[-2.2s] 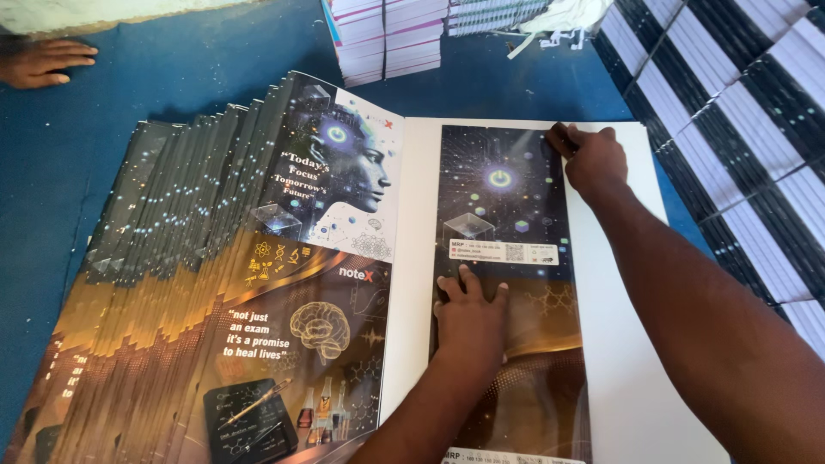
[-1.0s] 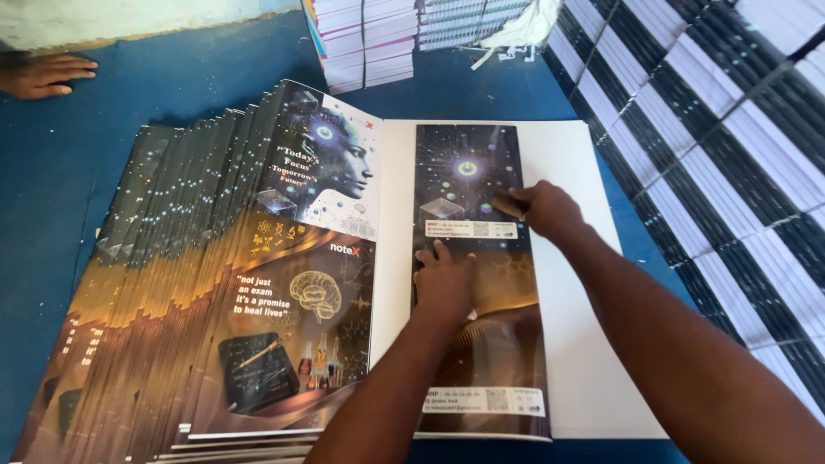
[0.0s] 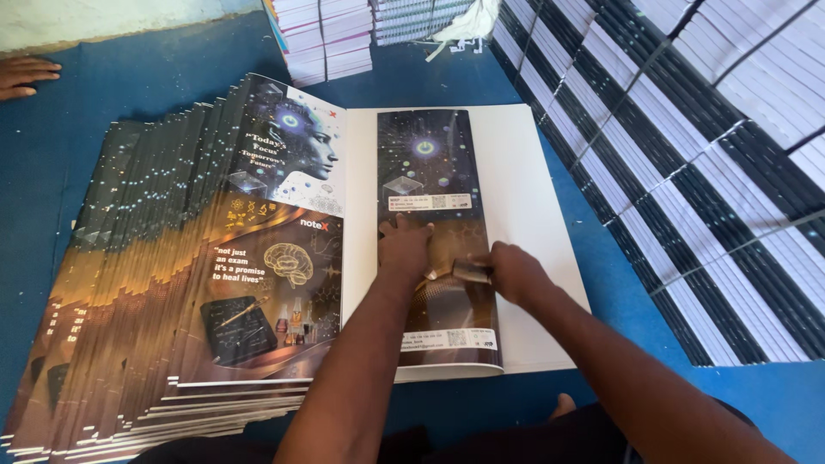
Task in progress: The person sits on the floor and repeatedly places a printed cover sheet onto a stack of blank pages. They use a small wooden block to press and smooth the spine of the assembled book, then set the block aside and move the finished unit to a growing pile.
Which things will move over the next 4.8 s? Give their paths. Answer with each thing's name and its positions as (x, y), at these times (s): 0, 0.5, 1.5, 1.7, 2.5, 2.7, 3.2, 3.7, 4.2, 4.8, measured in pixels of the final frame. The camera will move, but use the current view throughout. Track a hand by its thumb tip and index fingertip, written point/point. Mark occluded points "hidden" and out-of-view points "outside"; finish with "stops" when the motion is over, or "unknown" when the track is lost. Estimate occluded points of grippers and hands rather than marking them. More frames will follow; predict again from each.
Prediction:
small wooden block: (474, 271) (482, 316) (537, 322) (577, 292) hidden hidden hidden hidden hidden hidden
printed-cover booklet with white pages: (433, 232) (434, 231) (434, 231) (435, 229) (434, 228) (433, 228) (402, 212) (320, 229) (280, 229) (275, 234)
left hand: (428, 275)/(433, 225) (430, 277)/(432, 223) (428, 280)/(430, 222) (430, 255)/(429, 221) (502, 267)/(466, 224) (496, 256)/(464, 220) (441, 222)/(410, 178) (295, 229)/(260, 190) (239, 251)/(211, 236) (249, 265)/(195, 251)
right hand: (488, 276)/(472, 262) (493, 324)/(478, 306) (532, 323)/(519, 308) (566, 287)/(558, 270) (563, 267)/(592, 257) (554, 264)/(585, 268) (555, 267)/(578, 274) (560, 264)/(575, 260) (552, 267)/(570, 266) (553, 266)/(571, 266)

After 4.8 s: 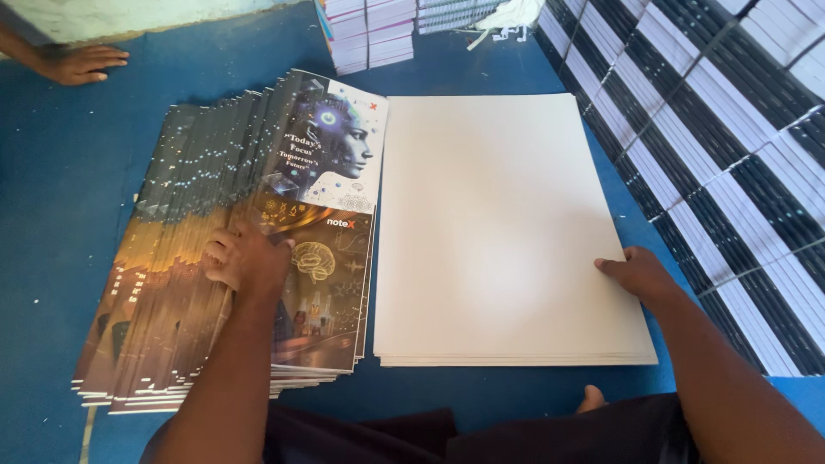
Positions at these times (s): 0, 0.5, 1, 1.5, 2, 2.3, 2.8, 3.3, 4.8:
printed-cover booklet with white pages: (313, 217) (305, 210) (294, 204) (301, 206) (231, 206) (233, 208) (280, 210) stops
bunch of folded printed booklets: (323, 207) (323, 207) (323, 207) (294, 216) (229, 212) (227, 216) (259, 218) stops
left hand: (289, 246)/(239, 230) (277, 244)/(226, 227) (360, 238)/(314, 205) (373, 237)/(368, 210) (310, 226)/(308, 205) (312, 221)/(306, 200) (347, 241)/(350, 235) (386, 232)/(374, 243) (398, 229)/(392, 209)
right hand: (596, 262)/(615, 263) (597, 263)/(616, 264) (594, 262)/(616, 260) (596, 262)/(618, 260) (593, 262)/(618, 257) (594, 266)/(620, 262) (592, 268)/(615, 264) (591, 266)/(616, 258) (597, 215)/(608, 202)

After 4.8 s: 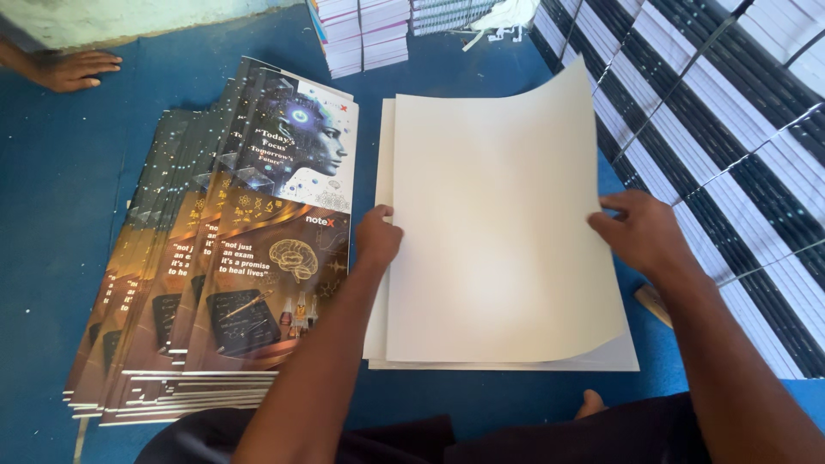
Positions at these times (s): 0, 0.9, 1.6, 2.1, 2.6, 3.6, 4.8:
printed-cover booklet with white pages: (500, 222) (487, 212) (476, 214) (472, 217) (469, 222) (468, 227) (470, 219)
left hand: (395, 233)/(390, 213) (410, 238)/(409, 212) (435, 217)/(429, 225) (432, 222)/(422, 234) (427, 231)/(410, 229) (421, 233)/(413, 231) (450, 223)/(444, 213)
right hand: (592, 219)/(604, 207) (444, 251)/(460, 220) (431, 264)/(444, 240) (476, 213)/(509, 174) (467, 226)/(498, 181) (462, 230)/(492, 186) (461, 230)/(488, 194)

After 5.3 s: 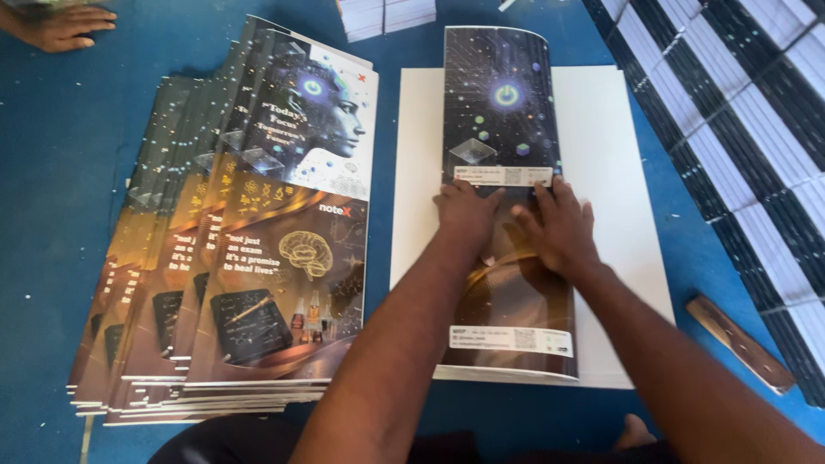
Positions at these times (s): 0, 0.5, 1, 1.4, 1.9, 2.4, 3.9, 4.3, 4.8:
small wooden block: (740, 344) (740, 344) (745, 345) (724, 308) (565, 233) (549, 228) (547, 129) (550, 105) (551, 83)
left hand: (485, 253)/(496, 193) (480, 267)/(497, 202) (485, 272)/(497, 201) (484, 270)/(496, 202) (482, 263)/(494, 200) (482, 252)/(494, 201) (480, 271)/(493, 202) stops
right hand: (516, 213)/(540, 183) (669, 255)/(670, 244) (728, 346)/(729, 323) (698, 311)/(699, 293) (569, 240)/(545, 209) (565, 242)/(546, 211) (557, 148)/(553, 121) (557, 128)/(555, 100) (558, 105)/(560, 78)

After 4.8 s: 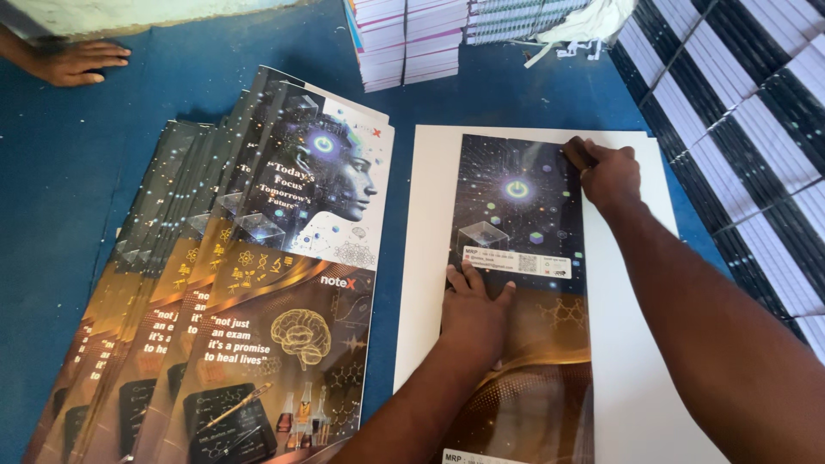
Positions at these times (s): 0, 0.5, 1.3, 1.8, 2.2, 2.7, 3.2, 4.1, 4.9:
small wooden block: (580, 155) (574, 159) (573, 240) (569, 246) (566, 255) (569, 281) (570, 313) (580, 386) outside
left hand: (492, 365)/(509, 281) (489, 364)/(506, 280) (491, 363)/(511, 280) (496, 362)/(508, 277) (498, 354)/(504, 274) (496, 347)/(506, 274) (497, 329)/(506, 283) stops
right hand: (585, 172)/(588, 144) (582, 170)/(578, 147) (593, 257)/(575, 224) (590, 263)/(573, 232) (591, 270)/(572, 241) (585, 286)/(568, 267) (588, 317)/(572, 297) (602, 396)/(576, 371) outside/(587, 450)

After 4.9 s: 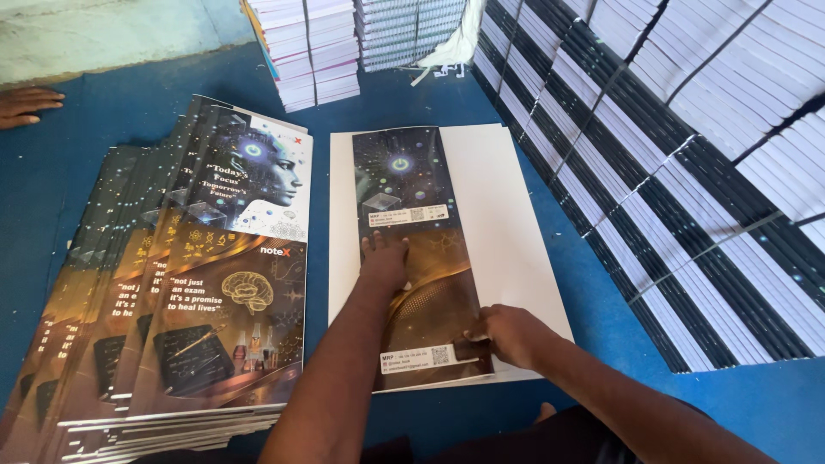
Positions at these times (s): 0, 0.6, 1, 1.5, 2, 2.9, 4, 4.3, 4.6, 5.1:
small wooden block: (474, 348) (479, 363) (521, 315) (603, 326) hidden hidden hidden hidden (606, 322) (606, 322)
printed-cover booklet with white pages: (414, 245) (413, 242) (414, 243) (413, 245) (408, 248) (324, 230) (245, 246) (230, 242) stops
left hand: (407, 282)/(407, 238) (407, 286)/(407, 238) (406, 286)/(405, 240) (482, 288)/(443, 247) (472, 284)/(444, 249) (311, 243)/(311, 215) (264, 263)/(263, 239) (313, 270)/(310, 262) (328, 275)/(315, 269) (330, 264)/(319, 259)
right hand: (492, 344)/(467, 336) (496, 359)/(468, 345) (513, 318)/(508, 304) (598, 311)/(597, 304) (540, 284)/(561, 267) (524, 293)/(559, 273) (521, 294)/(545, 286) (518, 291)/(544, 287) (500, 281)/(538, 289) (500, 278)/(534, 290)

